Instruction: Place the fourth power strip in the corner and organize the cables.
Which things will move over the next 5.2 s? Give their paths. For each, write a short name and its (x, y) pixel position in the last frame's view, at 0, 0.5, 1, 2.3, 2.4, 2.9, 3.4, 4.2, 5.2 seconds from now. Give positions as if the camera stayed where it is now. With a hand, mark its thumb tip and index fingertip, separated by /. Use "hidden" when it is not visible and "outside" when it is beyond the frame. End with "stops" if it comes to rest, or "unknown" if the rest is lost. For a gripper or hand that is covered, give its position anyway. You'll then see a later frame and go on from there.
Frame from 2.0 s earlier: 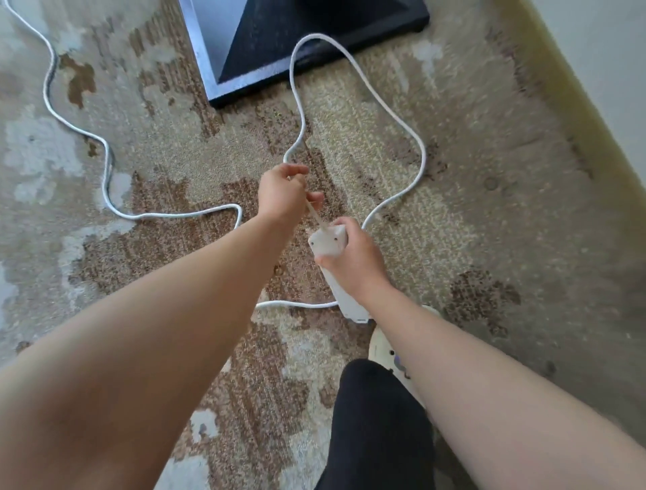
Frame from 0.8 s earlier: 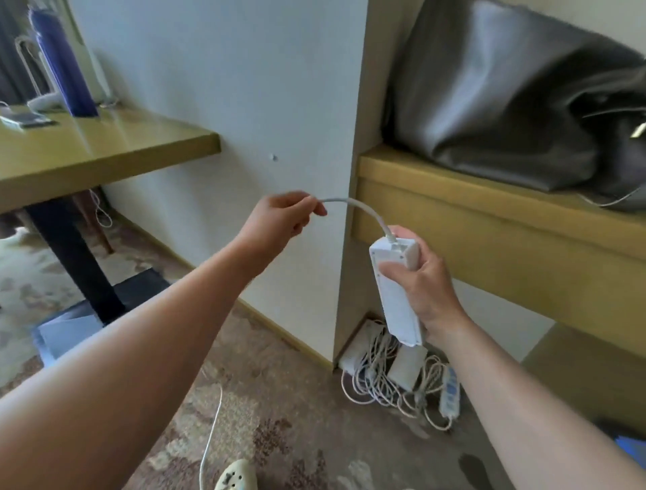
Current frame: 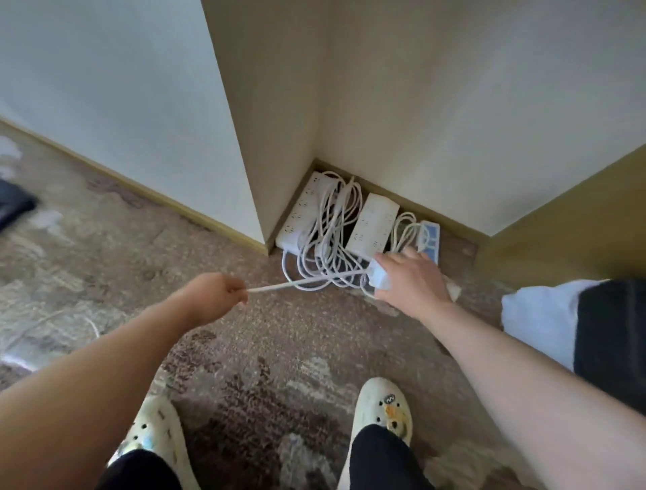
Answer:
white power strip with blue sockets: (394, 275) (349, 230) (353, 223) (349, 212) stops
long white power cord: (252, 290) (263, 293) (294, 282) (268, 244) (270, 243) (315, 227) (326, 236) (329, 234) (331, 231)
left hand: (245, 291)/(244, 304) (258, 291)/(256, 302) (292, 278)/(283, 287) (237, 273)/(246, 301) (249, 277)/(253, 299) (301, 254)/(301, 263) (273, 291)/(275, 301) (228, 286)/(222, 299) (304, 240)/(298, 254)
right hand: (372, 290)/(373, 254) (362, 259)/(341, 229) (350, 252)/(357, 225) (327, 231)/(326, 243) (330, 230)/(326, 239) (328, 230)/(315, 239) (334, 219)/(323, 226) (331, 223)/(326, 229) (334, 217)/(329, 225)

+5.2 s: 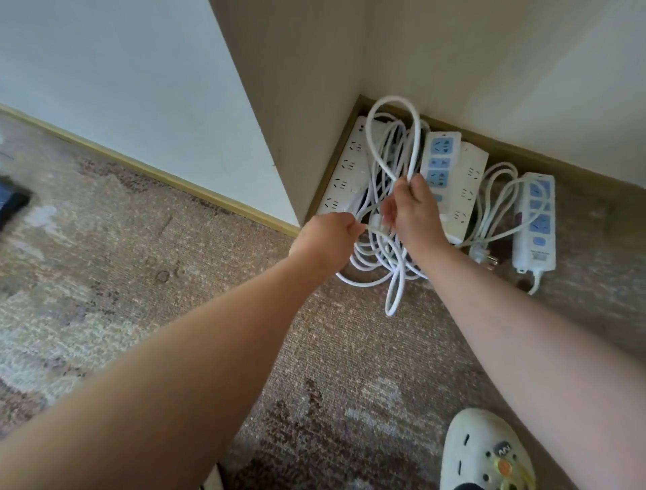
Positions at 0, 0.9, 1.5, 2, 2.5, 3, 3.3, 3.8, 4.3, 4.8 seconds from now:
long white power cord: (398, 202) (403, 200) (424, 186) (402, 197) (402, 205) (427, 190) (408, 200) (423, 200) (402, 206) (407, 208)
left hand: (358, 219)/(349, 240) (254, 275)/(260, 294) (293, 278)/(292, 292) (379, 205)/(381, 218) (356, 259)/(354, 274) (279, 306)/(278, 317) (298, 301)/(294, 317) (240, 321)/(235, 331) (382, 182)/(377, 203) (365, 193)/(356, 216)
right hand: (400, 179)/(394, 193) (394, 185)/(393, 204) (423, 177)/(428, 204) (398, 189)/(406, 218) (396, 200)/(401, 223) (425, 174)/(422, 189) (404, 185)/(410, 200) (423, 186)/(429, 191) (399, 190)/(389, 206) (389, 204)/(392, 210)

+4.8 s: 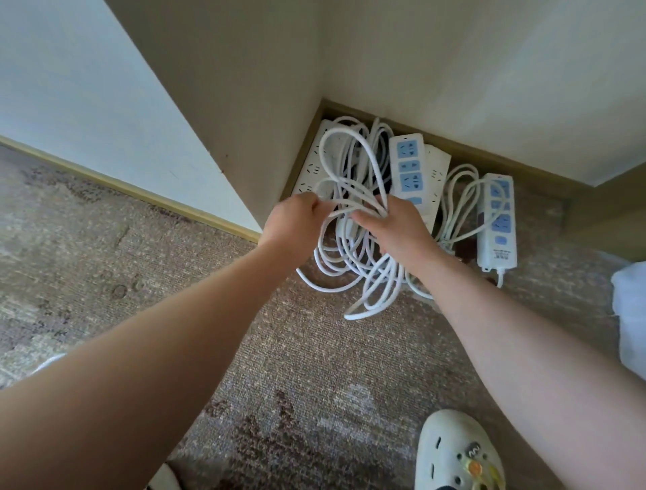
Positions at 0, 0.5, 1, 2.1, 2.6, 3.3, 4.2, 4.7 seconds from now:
long white power cord: (369, 212) (376, 201) (386, 204) (377, 204) (377, 199) (373, 205) (380, 208) (377, 210)
left hand: (326, 198)/(319, 221) (304, 230)/(308, 248) (279, 263)/(280, 272) (302, 306)/(310, 305) (252, 307)/(258, 310) (318, 255)/(315, 269) (332, 234)/(327, 255) (282, 224)/(296, 242)
right hand: (351, 208)/(355, 214) (370, 191)/(390, 219) (381, 195)/(391, 224) (367, 199)/(364, 210) (366, 185)/(376, 202) (362, 191)/(372, 212) (363, 196)/(368, 215) (363, 206)/(372, 224)

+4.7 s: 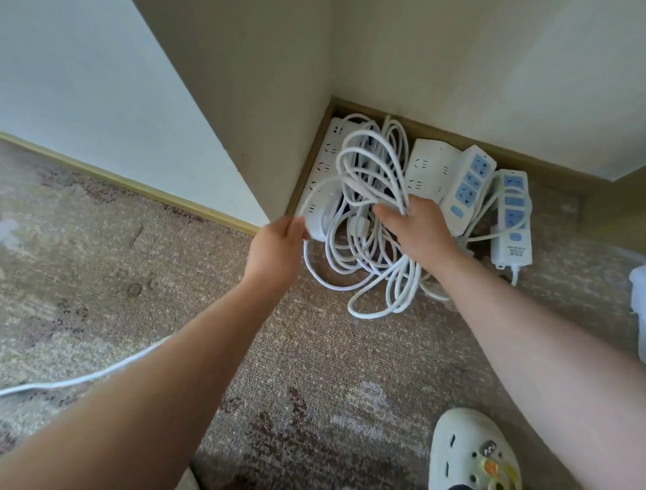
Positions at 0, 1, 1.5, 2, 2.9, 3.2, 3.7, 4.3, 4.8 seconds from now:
long white power cord: (390, 207) (400, 203) (392, 210) (403, 206) (375, 212) (392, 210) stops
left hand: (295, 222)/(309, 240) (343, 243)/(341, 262) (372, 250)/(378, 248) (332, 305)/(337, 309) (365, 260)/(350, 274) (268, 266)/(259, 264) (365, 199)/(340, 217) (275, 265)/(283, 275) (340, 197)/(344, 213)
right hand: (375, 204)/(384, 222) (395, 192)/(398, 223) (379, 209)/(379, 224) (387, 196)/(394, 207) (358, 204)/(372, 216) (372, 201)/(381, 209) (380, 194)/(375, 215) (370, 204)/(382, 217) (375, 207)/(381, 220)

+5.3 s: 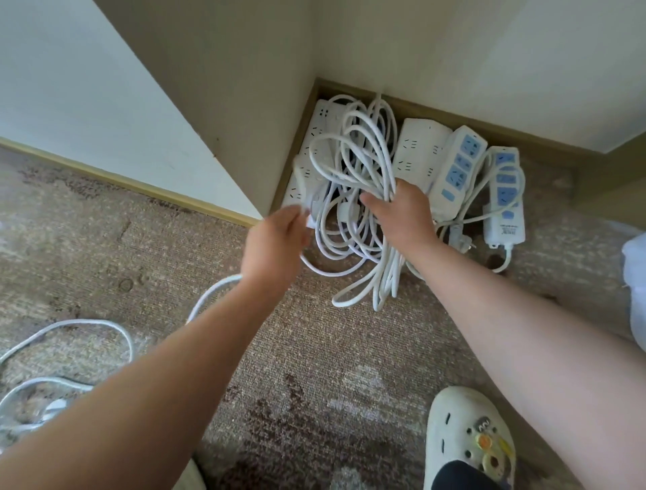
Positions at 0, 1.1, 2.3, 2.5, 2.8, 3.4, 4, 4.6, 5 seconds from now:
long white power cord: (380, 194) (376, 196) (376, 198) (369, 203) (373, 202) (375, 200) (375, 198) (384, 191) (383, 194)
left hand: (301, 216)/(307, 239) (369, 235)/(373, 243) (246, 301)/(237, 319) (323, 249)/(312, 267) (335, 209)/(338, 229) (308, 256)/(300, 266) (297, 236)/(304, 253) (333, 208)/(344, 225) (352, 194)/(356, 214)
right hand: (362, 191)/(376, 206) (367, 206)/(366, 215) (359, 191)/(369, 193) (349, 200)/(358, 203) (361, 205)/(356, 211) (360, 202)/(364, 201) (367, 190)/(370, 188) (375, 186)/(377, 188) (375, 191)/(373, 190)

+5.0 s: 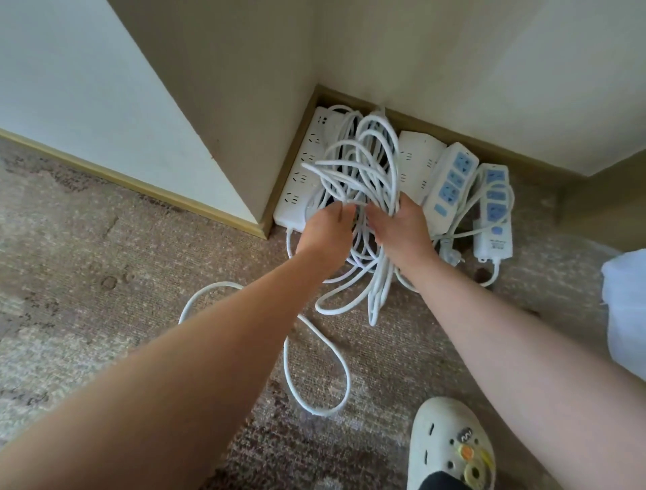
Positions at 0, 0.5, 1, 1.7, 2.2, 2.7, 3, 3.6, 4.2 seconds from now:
long white power cord: (378, 204) (380, 201) (388, 202) (383, 203) (383, 199) (387, 206) (371, 213) (372, 213) (367, 214)
left hand: (347, 202)/(350, 222) (337, 203)/(344, 221) (349, 244)/(350, 262) (282, 287)/(279, 307) (305, 302)/(311, 311) (236, 316)/(232, 349) (334, 294)/(303, 306) (229, 307)/(215, 324) (346, 198)/(327, 219)
right hand: (370, 200)/(368, 200) (373, 197)/(373, 202) (374, 196)/(371, 203) (370, 189)/(376, 198) (373, 192)/(378, 191) (376, 196)/(383, 195) (357, 207)/(362, 205) (356, 207)/(359, 198) (340, 209)/(343, 196)

